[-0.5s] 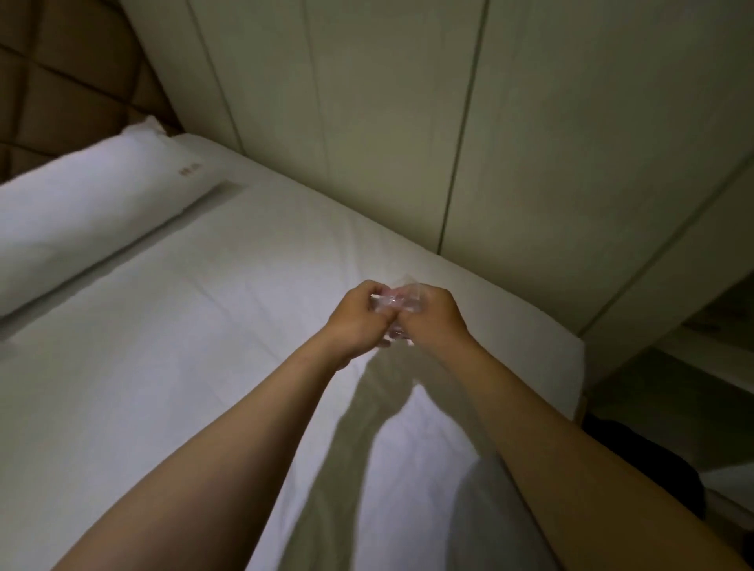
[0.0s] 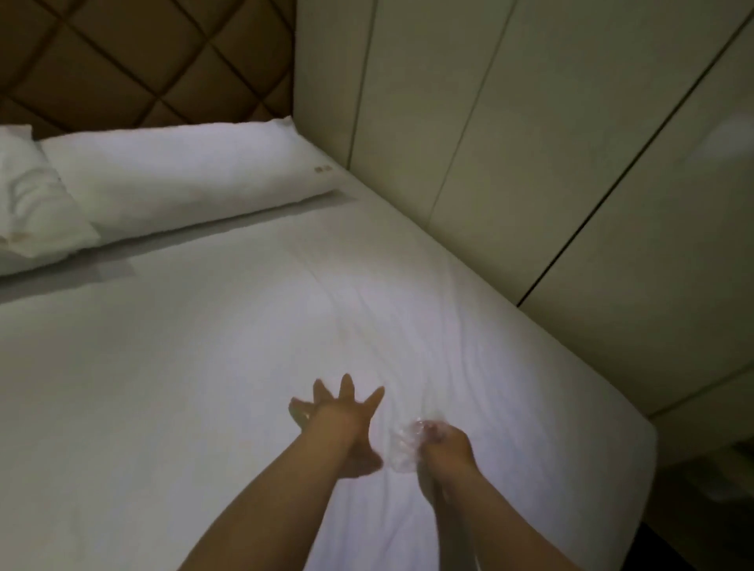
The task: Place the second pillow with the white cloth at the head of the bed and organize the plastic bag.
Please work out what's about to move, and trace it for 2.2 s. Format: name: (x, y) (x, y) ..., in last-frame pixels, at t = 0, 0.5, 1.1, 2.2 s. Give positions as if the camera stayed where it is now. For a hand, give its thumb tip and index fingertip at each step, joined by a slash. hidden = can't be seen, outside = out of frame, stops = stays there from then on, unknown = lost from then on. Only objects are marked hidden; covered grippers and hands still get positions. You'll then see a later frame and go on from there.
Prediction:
crumpled clear plastic bag: (411, 443) (408, 447) (728, 473) outside
left hand: (380, 463)/(379, 386) (373, 482)/(365, 408) (728, 453)/(709, 414) outside
right hand: (415, 430)/(413, 438) (423, 435)/(412, 433) (740, 473)/(713, 446) outside

